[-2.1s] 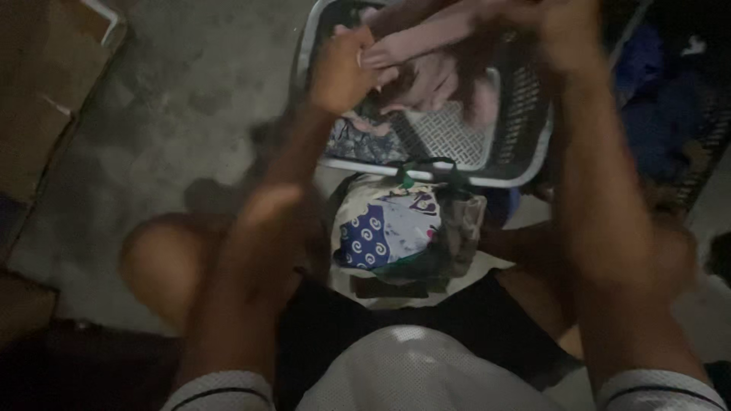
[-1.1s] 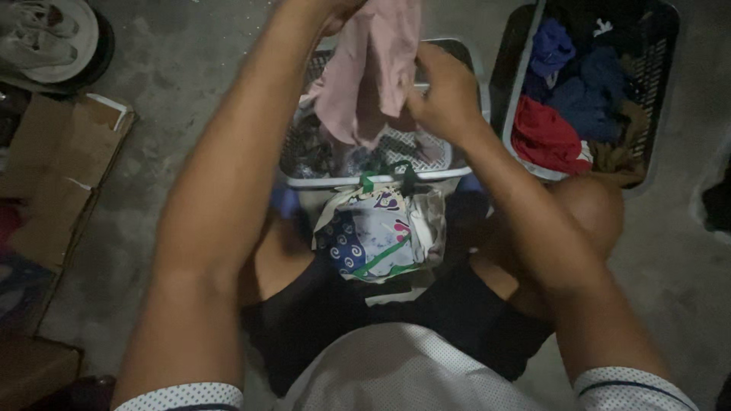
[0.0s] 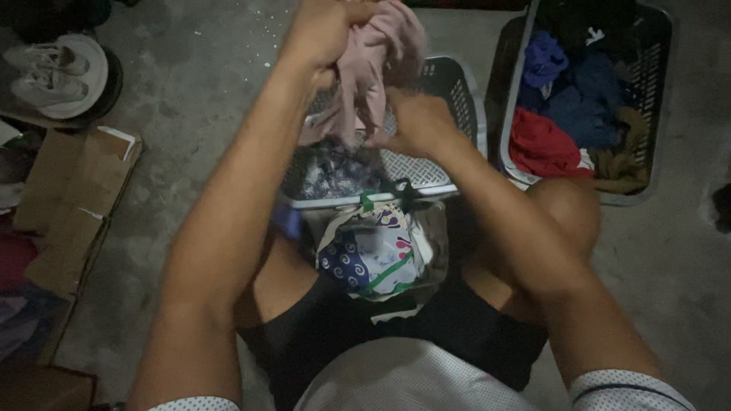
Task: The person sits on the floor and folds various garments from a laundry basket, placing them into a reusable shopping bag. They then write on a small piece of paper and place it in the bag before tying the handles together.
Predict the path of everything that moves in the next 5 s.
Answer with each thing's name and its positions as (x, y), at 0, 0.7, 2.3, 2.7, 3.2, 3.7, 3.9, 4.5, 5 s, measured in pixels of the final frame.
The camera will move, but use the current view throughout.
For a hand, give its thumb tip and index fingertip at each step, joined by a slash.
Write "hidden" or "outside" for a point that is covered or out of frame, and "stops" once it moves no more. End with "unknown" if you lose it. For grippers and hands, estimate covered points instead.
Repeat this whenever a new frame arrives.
dusty pink garment: (368, 69) (419, 122) (368, 112) (405, 125) (393, 147) (401, 147) (401, 147) (401, 142) (398, 160)
blue floral garment: (331, 171) (331, 171) (331, 171) (331, 171) (331, 171) (339, 170) (340, 162) (293, 149) (334, 119)
left hand: (368, 12)/(373, 15) (396, 69)/(391, 64) (292, 58)/(316, 82) (307, 108)/(332, 107) (364, 137)/(368, 141) (341, 162)/(322, 165) (340, 160)/(329, 154) (295, 146)/(300, 139) (295, 84)/(304, 63)
right hand: (375, 147)/(383, 103) (437, 76)/(435, 70) (545, 52)/(530, 39) (515, 83)/(502, 89) (450, 123)/(445, 114) (354, 164)/(365, 160) (351, 160)/(362, 156) (362, 174)/(349, 158) (370, 100)/(361, 79)

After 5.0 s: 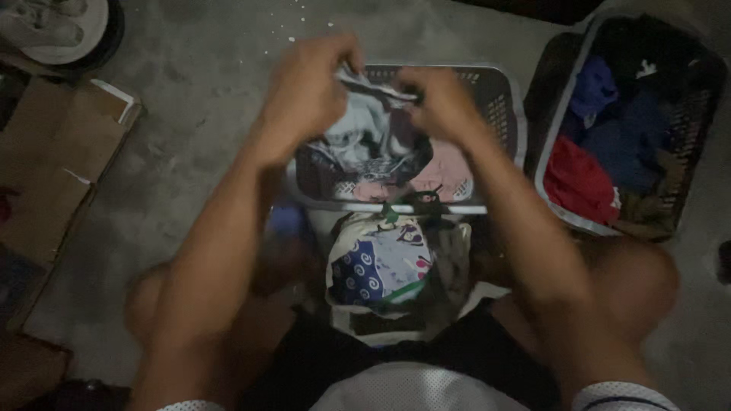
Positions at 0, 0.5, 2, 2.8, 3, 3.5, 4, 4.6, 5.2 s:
blue floral garment: (371, 131) (421, 133) (403, 115) (414, 158) (421, 174) stops
light gray underwear: (336, 122) (336, 122) (336, 122) (336, 122) (336, 122) (338, 126) (383, 130) (410, 149) (414, 135)
left hand: (331, 83)/(346, 59) (285, 97)/(289, 89) (386, 122)/(396, 101) (379, 160)/(360, 148) (359, 146)/(350, 139) (338, 135)/(328, 129) (376, 92)/(381, 94) (359, 125)/(337, 146) (332, 127)/(342, 111)
right hand: (409, 109)/(403, 84) (574, 63)/(558, 64) (440, 104)/(424, 100) (453, 159)/(446, 155) (465, 173)/(464, 165) (423, 176)/(417, 168) (410, 116)/(404, 99) (485, 118)/(478, 114) (522, 103)/(524, 104)

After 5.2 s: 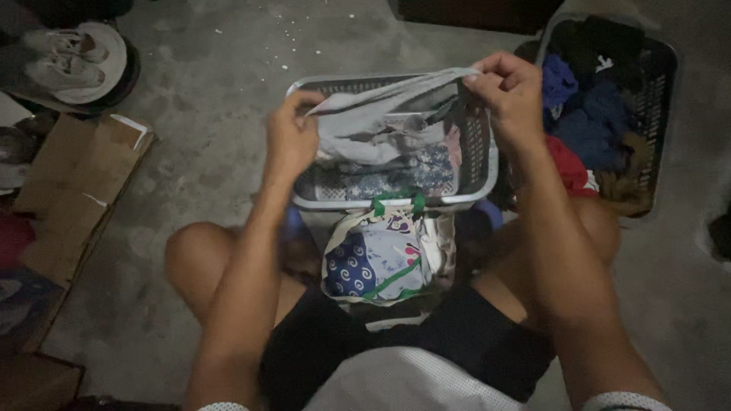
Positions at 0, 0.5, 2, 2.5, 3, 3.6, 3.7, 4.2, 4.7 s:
light gray underwear: (383, 118) (367, 131) (419, 106) (397, 112) (396, 111) (394, 163) (393, 153) (423, 158) (422, 175)
left hand: (315, 120)/(322, 105) (341, 74)/(359, 72) (334, 134)/(344, 124) (311, 105)/(325, 102) (323, 121)/(355, 124) (329, 139)/(326, 130) (333, 125)/(335, 117) (388, 188)/(382, 177) (340, 156)/(338, 148)
right hand: (467, 80)/(470, 82) (409, 139)/(406, 121) (513, 57)/(465, 47) (480, 63)/(445, 96) (476, 71)/(452, 49) (456, 123)/(457, 115) (460, 113)/(458, 108) (456, 186)/(455, 167) (419, 180)/(423, 176)

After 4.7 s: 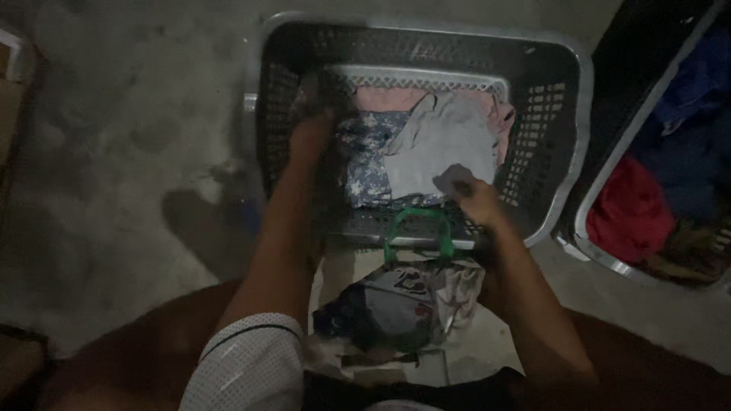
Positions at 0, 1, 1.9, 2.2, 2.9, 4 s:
pale pink underwear: (311, 100) (443, 209) (455, 319) (467, 294) (484, 341) (457, 180)
left hand: (336, 122)/(334, 106) (353, 212)/(346, 183) (436, 372)/(426, 348) (397, 330)/(390, 306) (478, 407)/(485, 359) (398, 198)/(402, 141)
right hand: (443, 187)/(449, 173) (554, 257)/(585, 256) (573, 320)/(557, 327) (602, 300)/(575, 292) (518, 381)/(501, 358) (570, 188)/(575, 161)

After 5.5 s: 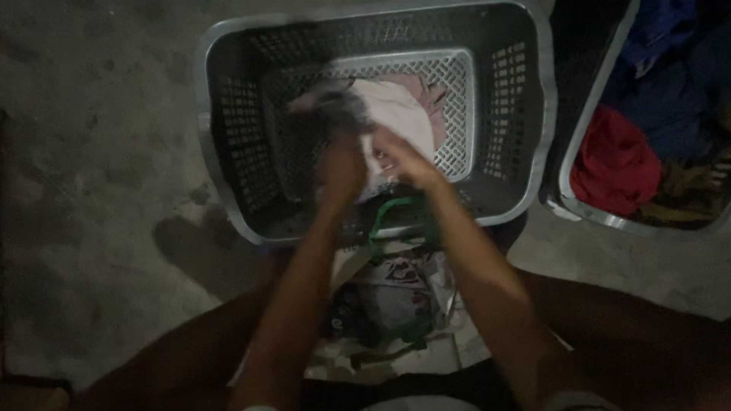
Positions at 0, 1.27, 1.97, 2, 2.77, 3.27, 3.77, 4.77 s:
dusty pink garment: (425, 100) (583, 345) (426, 280) (422, 281) (386, 281) (373, 275) (376, 283) (397, 350)
blue floral garment: (340, 108) hidden (363, 338) (358, 334) (350, 351) (365, 336) (365, 359) (338, 377)
shopping bag with green handles: (391, 297) (391, 297) (398, 313) (397, 313) (390, 281) (385, 268) (388, 289) (394, 320)
left hand: (378, 147)/(359, 130) (558, 284)/(543, 223) (348, 253)/(336, 246) (347, 250)/(336, 246) (360, 295)/(335, 288) (395, 328)/(382, 314) (380, 370)/(375, 369) (388, 286)/(369, 272)

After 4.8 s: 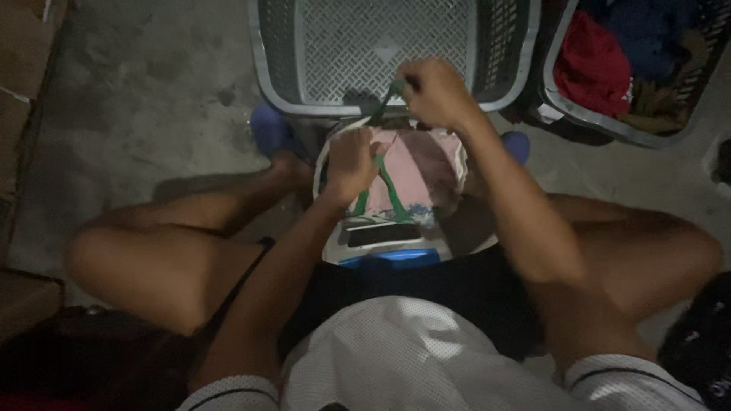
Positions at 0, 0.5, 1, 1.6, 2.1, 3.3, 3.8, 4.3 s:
shopping bag with green handles: (391, 177) (391, 171) (399, 181) (398, 177) (393, 170) hidden hidden (276, 362)
small white paper slip: hidden hidden (355, 127) (346, 123) (347, 80) outside (171, 350) (137, 382)
left hand: (388, 149)/(372, 139) (348, 128)/(343, 115) (358, 116)/(359, 121) (349, 99)/(348, 111) (350, 51)/(352, 50) outside outside outside
right hand: (404, 88)/(403, 85) (379, 193)/(388, 183) (399, 213)/(412, 201) (391, 198)/(407, 182) (388, 195)/(401, 180) outside (118, 346)/(113, 342) (78, 375)/(66, 364)

